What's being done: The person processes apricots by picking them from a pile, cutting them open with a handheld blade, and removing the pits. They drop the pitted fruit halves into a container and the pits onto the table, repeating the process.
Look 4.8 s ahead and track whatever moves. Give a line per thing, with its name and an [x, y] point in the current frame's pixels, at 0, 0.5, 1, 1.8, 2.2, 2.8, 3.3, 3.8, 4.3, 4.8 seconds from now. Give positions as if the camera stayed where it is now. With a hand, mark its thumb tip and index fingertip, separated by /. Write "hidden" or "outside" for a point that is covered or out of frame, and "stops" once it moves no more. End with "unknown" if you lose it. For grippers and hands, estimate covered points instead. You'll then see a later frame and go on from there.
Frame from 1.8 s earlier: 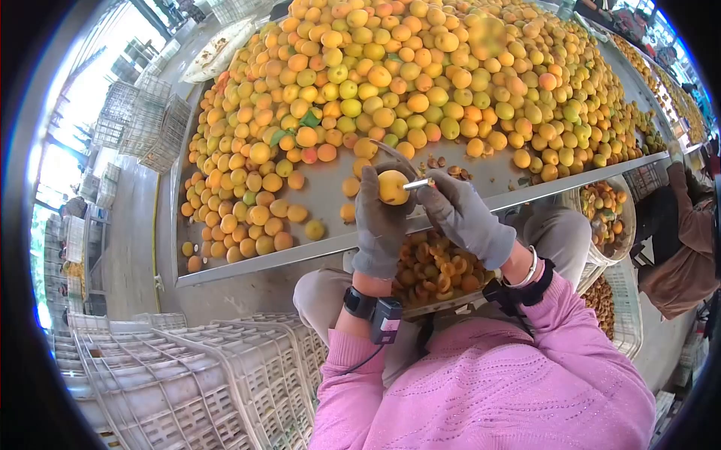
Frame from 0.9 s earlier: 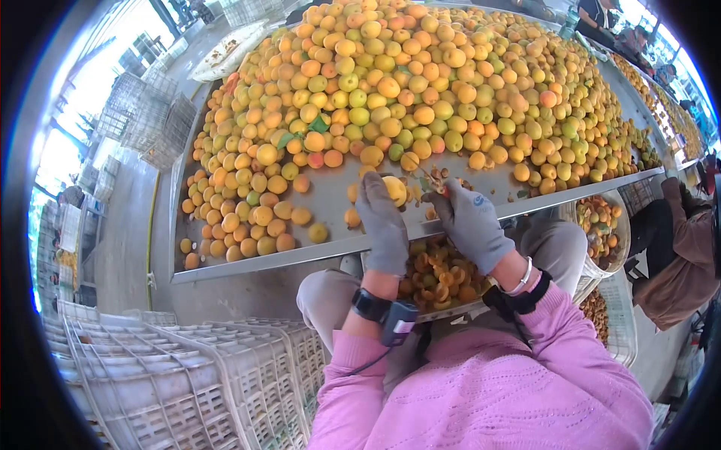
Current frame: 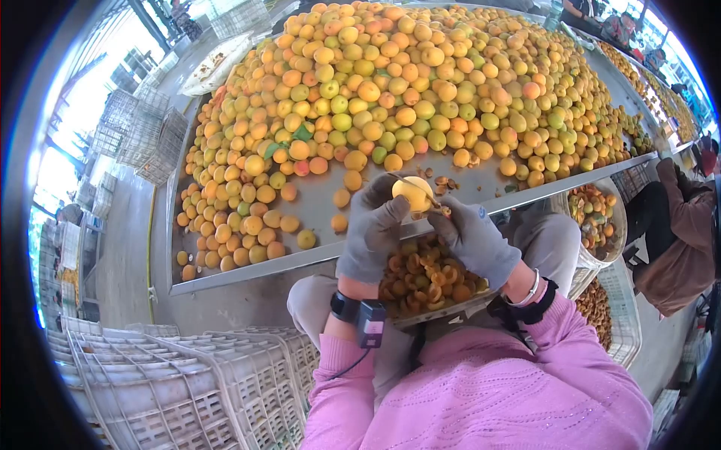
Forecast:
curved knife with red handle: [439, 209] [455, 218] [462, 221] [469, 233] [486, 197] [477, 187] [437, 219] [491, 198] [505, 162] [463, 165]
large yellow-orange apricot: [412, 195] [429, 204] [437, 206] [440, 222] [428, 212] [456, 218] [458, 227] [459, 235] [443, 235] [438, 247]
left hand: [405, 199]/[412, 178] [426, 209]/[433, 189] [436, 205]/[445, 194] [450, 235]/[453, 207] [430, 214]/[441, 201] [451, 214]/[455, 204] [442, 240]/[444, 215] [439, 215]/[462, 221] [423, 202]/[456, 217] [451, 244]/[448, 224]
right hand: [431, 216]/[436, 210] [447, 225]/[442, 221] [454, 226]/[438, 223] [462, 246]/[446, 244] [478, 199]/[465, 222] [464, 191]/[457, 197] [434, 214]/[446, 212] [471, 202]/[464, 212] [481, 156]/[472, 179] [438, 168]/[448, 193]

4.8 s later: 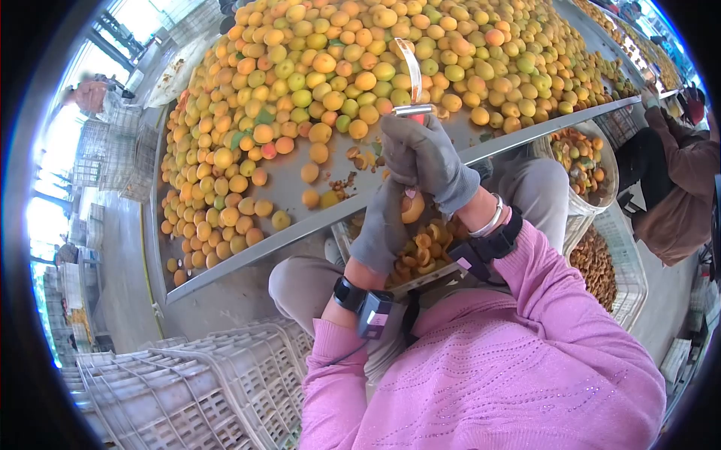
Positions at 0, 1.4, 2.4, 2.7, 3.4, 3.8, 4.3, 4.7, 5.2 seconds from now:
curved knife with red handle: [416, 111] [460, 120] [349, 115] [349, 120] [367, 138] [380, 146] [377, 167] [387, 177] [409, 180]
large yellow-orange apricot: [411, 206] [330, 154] hidden hidden hidden hidden hidden hidden hidden
small orange apricot: [358, 129] [358, 129] [344, 130] [329, 142] [342, 152] [335, 155] [341, 158] [342, 171] [369, 166]
left hand: [425, 200]/[418, 180] [349, 148]/[335, 139] [349, 150]/[350, 142] [318, 146]/[329, 133] [330, 151]/[343, 141] [319, 153]/[331, 147] [321, 164]/[352, 147] [337, 169]/[341, 147] [353, 162]/[370, 152]
right hand: [389, 119]/[405, 143] [437, 120]/[440, 143] [352, 133]/[352, 124] [337, 144]/[343, 139] [356, 148]/[368, 151] [377, 157]/[385, 148] [367, 181]/[368, 159] [378, 189]/[381, 180] [396, 189]/[393, 186]

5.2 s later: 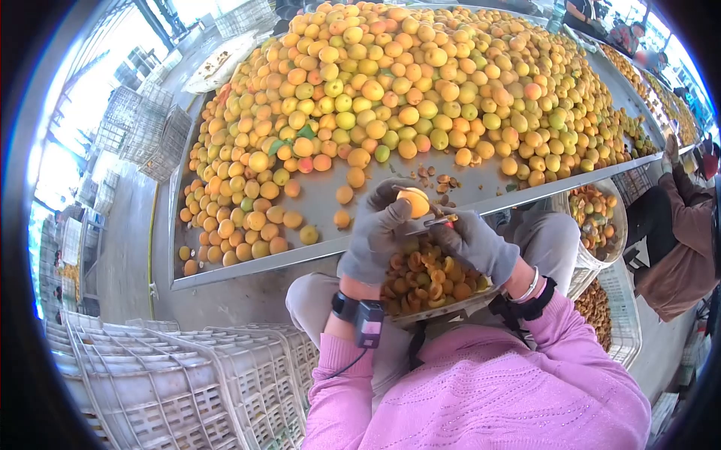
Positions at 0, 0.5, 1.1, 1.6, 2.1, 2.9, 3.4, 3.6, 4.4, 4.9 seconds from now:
curved knife with red handle: [444, 220] [453, 222] [454, 229] [460, 178] [453, 187] [479, 179] [476, 179] [476, 181] [459, 130] [435, 135]
small orange apricot: [413, 202] [427, 201] [426, 211] [441, 207] [454, 208] [475, 211] [469, 211] [468, 216] [416, 202] hidden
left hand: [400, 197]/[414, 189] [421, 205]/[430, 186] [425, 217]/[431, 195] [448, 212]/[437, 193] [428, 203]/[440, 204] [412, 189]/[419, 185] [420, 187]/[415, 188] [460, 217]/[456, 207] [399, 183]/[413, 185] [402, 182]/[416, 180]
right hand: [432, 227]/[427, 223] [443, 233]/[430, 218] [439, 242]/[426, 229] [449, 183]/[435, 186] [435, 188]/[440, 194] [465, 194]/[464, 209] [460, 198]/[452, 198] [461, 193]/[451, 192] [436, 129]/[434, 150] [413, 135]/[408, 138]

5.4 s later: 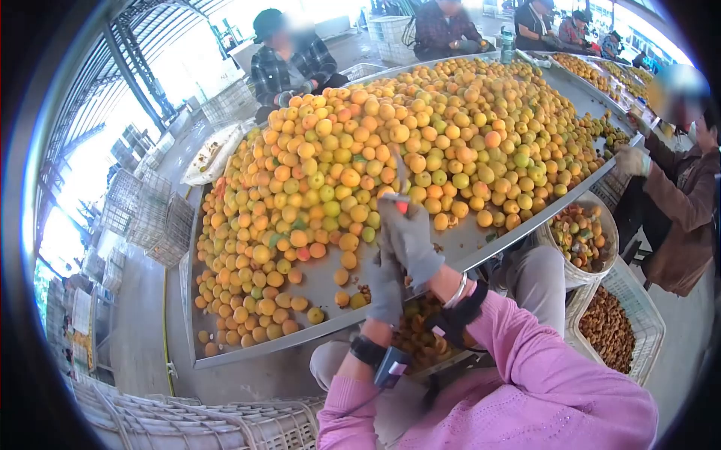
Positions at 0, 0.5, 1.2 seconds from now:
curved knife with red handle: [399, 199] [424, 191] [429, 225]
left hand: [386, 241]/[401, 252] [408, 258]/[403, 248] [359, 264]/[340, 258]
right hand: [380, 203]/[383, 216] [409, 191]/[411, 204] [415, 229]/[423, 242]

